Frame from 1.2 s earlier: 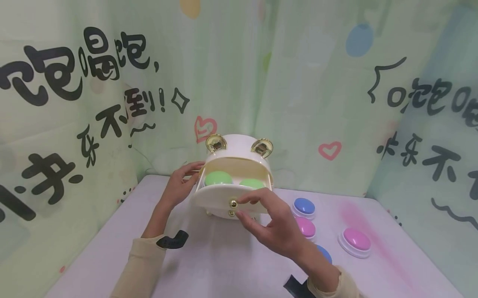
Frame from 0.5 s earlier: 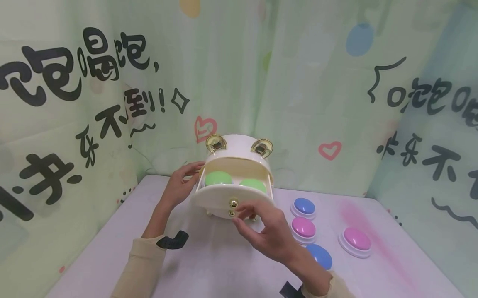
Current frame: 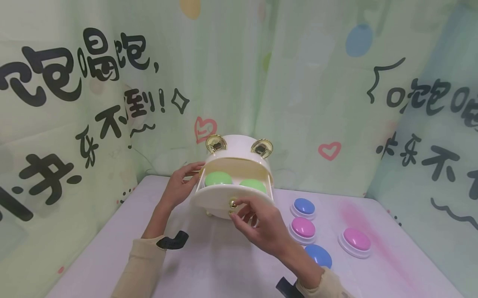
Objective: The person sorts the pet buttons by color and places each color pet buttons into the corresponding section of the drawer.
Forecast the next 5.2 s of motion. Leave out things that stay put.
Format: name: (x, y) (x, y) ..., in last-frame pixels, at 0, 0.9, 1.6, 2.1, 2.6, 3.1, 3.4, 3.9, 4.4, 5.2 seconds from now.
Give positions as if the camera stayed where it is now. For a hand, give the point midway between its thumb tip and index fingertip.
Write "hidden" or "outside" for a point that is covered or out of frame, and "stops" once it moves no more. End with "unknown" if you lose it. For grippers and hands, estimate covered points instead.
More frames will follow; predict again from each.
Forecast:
white arched drawer with gold knob: (232, 195) (231, 195) (233, 183) (235, 175) stops
right hand: (240, 210) (239, 204) (241, 188) (241, 181) (242, 176) (243, 177) (242, 186) (241, 195) (241, 195) (239, 204)

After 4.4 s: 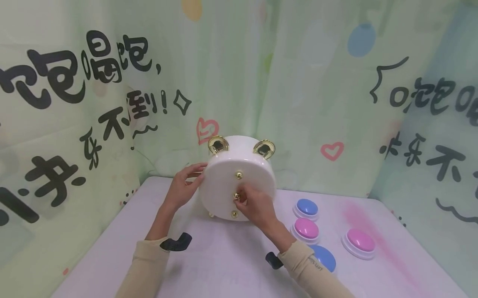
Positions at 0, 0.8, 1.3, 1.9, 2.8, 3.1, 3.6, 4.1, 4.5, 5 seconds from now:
white rectangular drawer with gold knob: (236, 196) (236, 200) (236, 204) stops
right hand: (244, 196) (242, 205) (243, 212) (242, 219) (241, 221) (252, 218) (281, 207) (303, 209) (311, 219) (317, 235)

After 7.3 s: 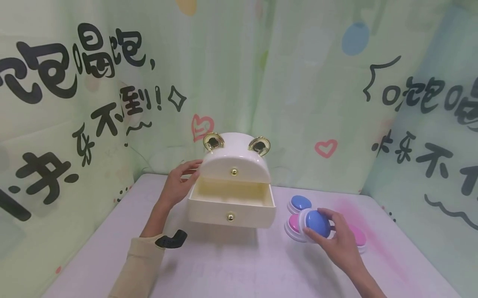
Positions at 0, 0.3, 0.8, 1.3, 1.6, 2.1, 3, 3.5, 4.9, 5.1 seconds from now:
blue pet button with white base: (315, 224) (312, 215) (306, 205) (296, 199) (289, 193) (273, 187) (257, 189) (255, 191) (246, 200) (246, 200)
right hand: (316, 218) (314, 210) (309, 202) (298, 196) (292, 191) (276, 187) (258, 190) (255, 189) (264, 190) (268, 189)

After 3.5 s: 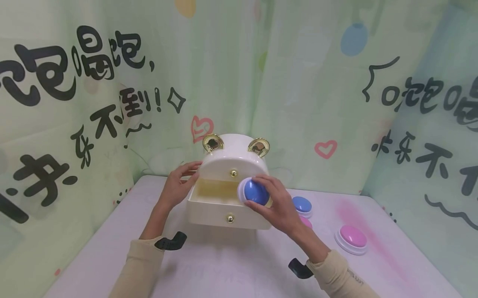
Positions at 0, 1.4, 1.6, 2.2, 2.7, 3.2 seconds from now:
blue pet button with white base: (255, 192) (246, 202) stops
right hand: (255, 191) (263, 191) (268, 190) (286, 188) (290, 192) (298, 196)

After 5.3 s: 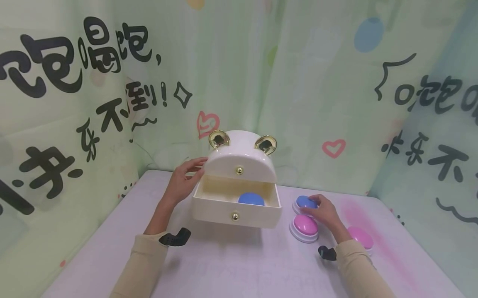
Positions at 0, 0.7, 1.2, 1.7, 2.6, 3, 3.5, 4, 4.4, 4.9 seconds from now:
blue pet button with white base: (305, 204) (306, 205) (308, 200) (309, 195) (301, 185) (300, 183) (295, 181) (282, 183) (270, 186) (258, 187)
right hand: (311, 202) (312, 202) (314, 200) (315, 195) (308, 189) (308, 188) (302, 187) (292, 190) (279, 192) (267, 192)

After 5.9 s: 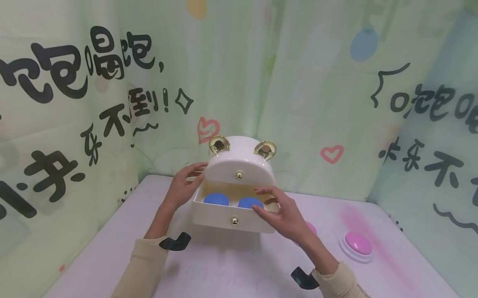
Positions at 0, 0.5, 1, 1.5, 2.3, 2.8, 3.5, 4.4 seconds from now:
white rectangular drawer with gold knob: (236, 209) (236, 209) (236, 209) (236, 209) (235, 209) (235, 207) (236, 201) (236, 196)
right hand: (260, 199) (258, 208) (249, 222) (244, 227) (242, 223) (242, 218) (242, 207) (244, 197)

